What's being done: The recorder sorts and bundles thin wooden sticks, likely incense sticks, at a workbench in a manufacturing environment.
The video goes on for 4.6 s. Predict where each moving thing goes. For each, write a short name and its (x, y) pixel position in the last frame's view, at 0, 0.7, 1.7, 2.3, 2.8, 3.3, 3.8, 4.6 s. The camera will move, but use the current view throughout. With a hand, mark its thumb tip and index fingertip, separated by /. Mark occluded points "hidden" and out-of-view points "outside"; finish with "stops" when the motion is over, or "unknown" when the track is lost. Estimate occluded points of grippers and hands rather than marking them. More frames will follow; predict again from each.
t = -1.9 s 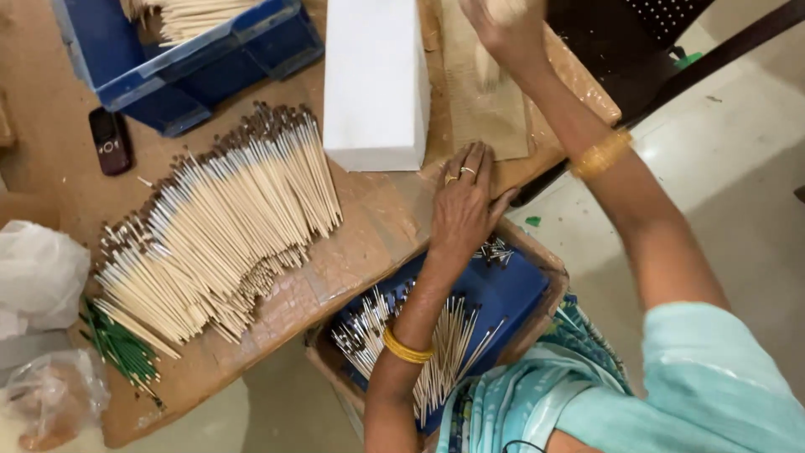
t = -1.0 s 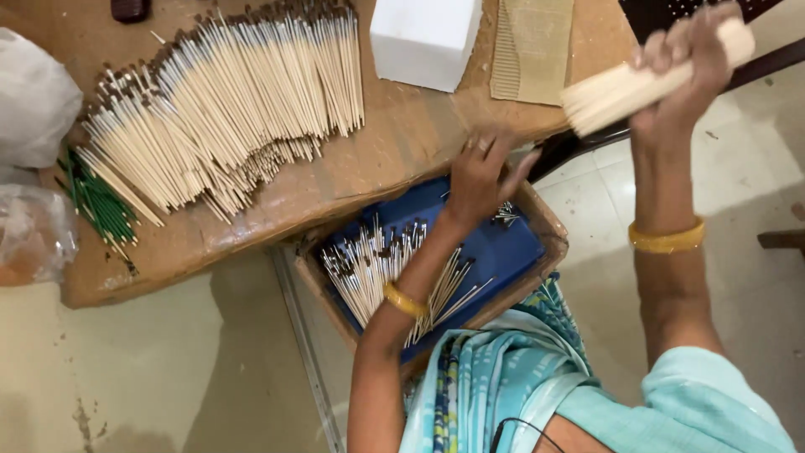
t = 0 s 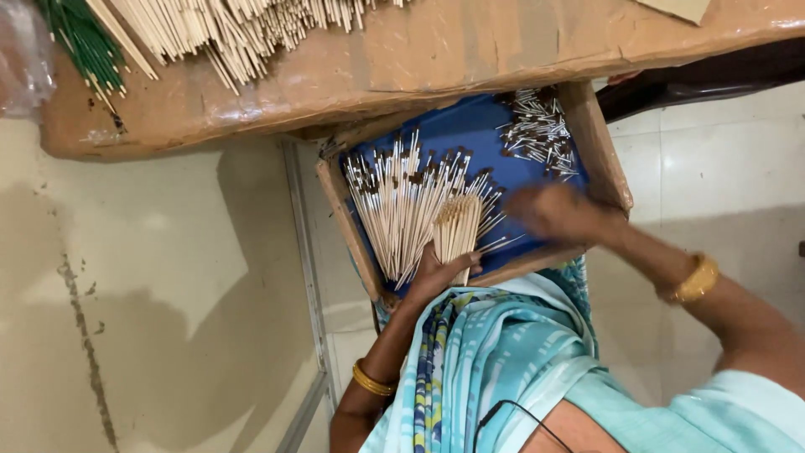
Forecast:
bundle of wooden sticks: (457, 235) (430, 214) (433, 211) (416, 222) (431, 208) (435, 208) (429, 227) (414, 209)
metal brush tip: hidden hidden hidden hidden (494, 162) (506, 174) hidden hidden
left hand: (472, 253)/(469, 243) (454, 227)/(446, 209) (460, 222)/(462, 213) (440, 234)/(426, 222) (460, 219)/(461, 210) (462, 221)/(466, 213) (442, 244)/(439, 223) (443, 218)/(438, 207)
right hand: (516, 219)/(506, 207) (521, 107)/(521, 90) (497, 172)/(497, 175) (507, 130)/(504, 122) (505, 145)/(503, 150) (510, 161)/(511, 165) (497, 145)/(493, 138) (491, 146)/(493, 146)

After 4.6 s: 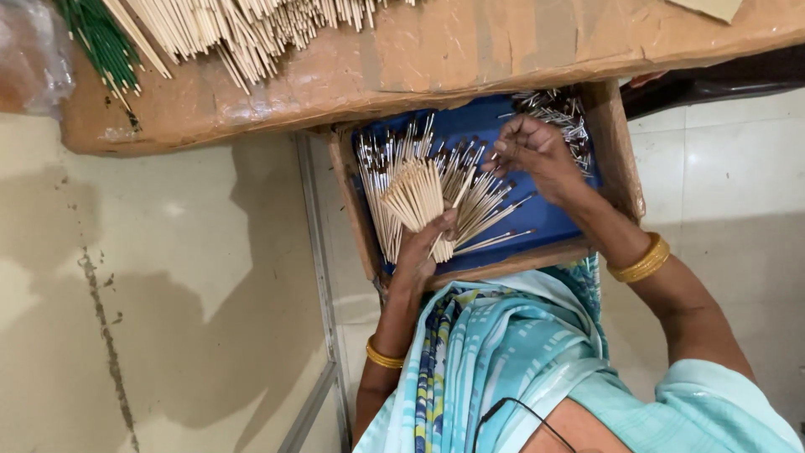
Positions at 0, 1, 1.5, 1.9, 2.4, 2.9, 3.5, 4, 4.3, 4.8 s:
bundle of wooden sticks: (420, 206) (411, 222) (430, 215) (454, 226) (410, 223) (430, 212) (427, 224) (426, 214) (430, 212) (436, 211)
metal brush tip: hidden hidden (491, 172) (487, 189) hidden hidden hidden hidden hidden hidden
left hand: (450, 216)/(445, 205) (438, 232)/(431, 227) (460, 224)/(462, 215) (471, 228)/(465, 215) (436, 236)/(429, 229) (461, 222)/(463, 215) (449, 232)/(439, 219) (453, 223)/(445, 209) (462, 218)/(454, 209) (467, 221)/(464, 214)
right hand: (500, 145)/(503, 144) (503, 123)/(502, 117) (501, 157)/(502, 160) (489, 176)/(493, 179) (540, 113)/(543, 102) (505, 151)/(503, 155) (525, 117)/(522, 111) (529, 114)/(527, 96) (546, 126)/(544, 122) (515, 143)/(514, 138)

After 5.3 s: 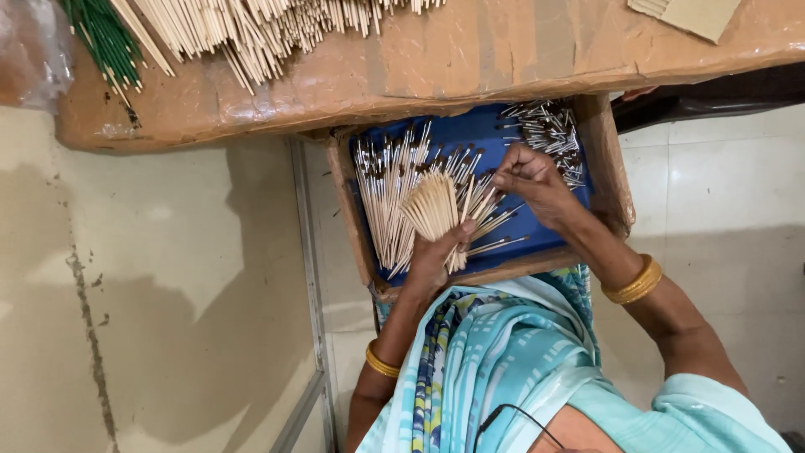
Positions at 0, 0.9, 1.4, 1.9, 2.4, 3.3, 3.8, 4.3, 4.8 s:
bundle of wooden sticks: (435, 216) (418, 217) (426, 219) (420, 230) (415, 212) (459, 236) (409, 230) (428, 230) (425, 231)
left hand: (469, 227)/(472, 223) (452, 222)/(444, 216) (456, 229)/(454, 222) (437, 241)/(429, 223) (444, 219)/(444, 212) (468, 242)/(453, 220) (430, 242)/(425, 235) (456, 242)/(456, 234) (456, 243)/(460, 233)
right hand: (497, 179)/(505, 180) (498, 142)/(497, 139) (490, 172)/(491, 174) (508, 143)/(511, 141) (492, 145)/(491, 146) (483, 174)/(483, 183) (499, 137)/(501, 135) (497, 171)/(496, 177) (500, 180)/(502, 182)

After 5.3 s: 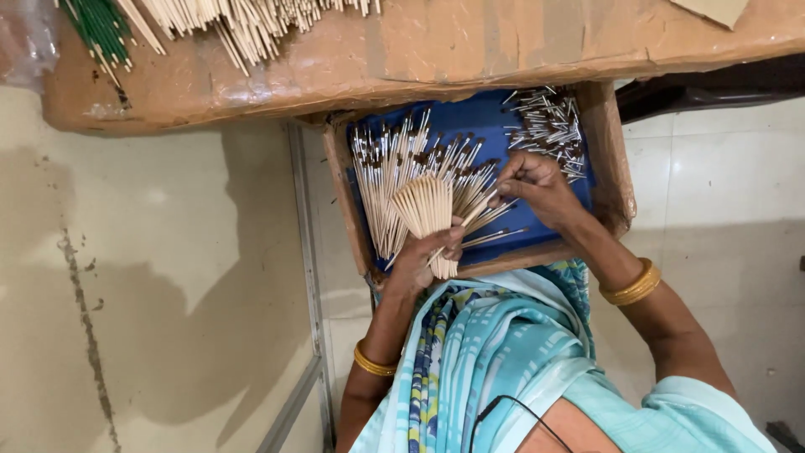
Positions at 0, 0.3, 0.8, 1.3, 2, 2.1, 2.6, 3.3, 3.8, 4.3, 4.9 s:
bundle of wooden sticks: (429, 220) (469, 237) (405, 211) (416, 209) (429, 204) (431, 206) (451, 216) (415, 207) (430, 201) (420, 214) (428, 199)
metal brush tip: hidden hidden hidden hidden (492, 157) (494, 163) (484, 180) hidden hidden hidden hidden
left hand: (455, 231)/(458, 222) (471, 233)/(466, 213) (428, 223)/(423, 221) (438, 219)/(433, 217) (459, 210)/(454, 207) (460, 211)/(453, 213) (463, 222)/(456, 207) (443, 212)/(440, 200) (463, 210)/(460, 202) (431, 229)/(423, 210) (457, 206)/(456, 207)
right hand: (501, 182)/(501, 181) (493, 172)/(495, 178) (510, 114)/(515, 115) (494, 108)/(509, 112) (501, 144)/(501, 148) (503, 147)/(502, 151) (490, 170)/(492, 175) (493, 124)/(497, 117) (494, 157)/(498, 155) (509, 127)/(509, 123) (499, 147)/(499, 147)

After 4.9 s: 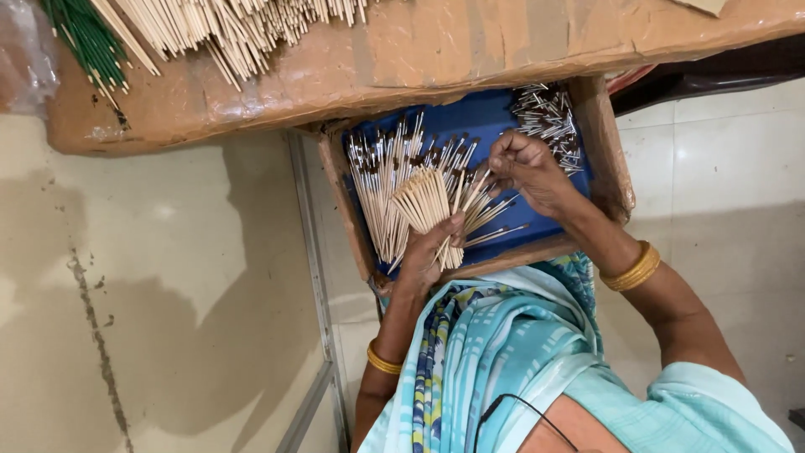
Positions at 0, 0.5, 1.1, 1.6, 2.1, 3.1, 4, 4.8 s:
bundle of wooden sticks: (429, 213) (454, 226) (417, 218) (430, 214) (416, 230) (448, 222) (415, 218) (452, 226)
left hand: (458, 219)/(457, 219) (453, 239)/(445, 216) (441, 223)/(439, 215) (462, 223)/(461, 214) (436, 237)/(425, 227) (464, 229)/(457, 217) (444, 222)/(442, 211) (465, 236)/(460, 223)
right hand: (496, 158)/(496, 158) (482, 158)/(481, 162) (494, 123)/(492, 124) (488, 172)/(488, 174) (509, 118)/(516, 119) (484, 176)/(487, 180) (494, 130)/(496, 125) (483, 177)/(488, 182)

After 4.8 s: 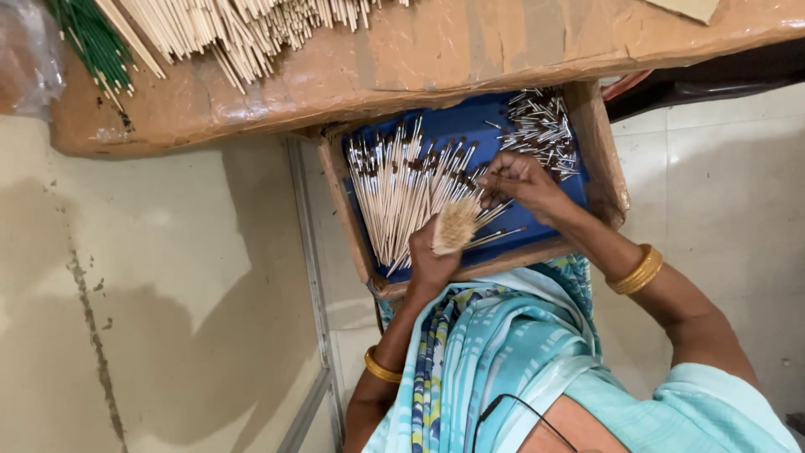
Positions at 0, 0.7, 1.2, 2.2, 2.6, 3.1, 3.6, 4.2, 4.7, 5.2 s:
bundle of wooden sticks: (454, 226) (417, 221) (430, 219) (416, 220) (425, 218) (468, 245) (412, 232) (418, 214) (428, 214) (433, 219)
metal brush tip: hidden (474, 150) (485, 184) hidden hidden hidden hidden hidden hidden hidden
metal brush tip: hidden hidden hidden hidden hidden hidden hidden (498, 136) (490, 176) (492, 189)
left hand: (466, 237)/(461, 224) (440, 227)/(436, 220) (457, 226)/(457, 221) (438, 230)/(391, 220) (452, 223)/(456, 218) (477, 248)/(463, 226) (430, 240)/(421, 229) (448, 223)/(452, 224) (455, 221)/(460, 215) (466, 228)/(463, 219)
right hand: (485, 179)/(489, 183) (482, 147)/(486, 144) (491, 170)/(493, 173) (498, 126)/(499, 121) (494, 162)/(495, 165) (483, 180)/(492, 184) (522, 120)/(520, 118) (495, 144)/(496, 135) (502, 163)/(500, 167) (496, 178)/(499, 180)

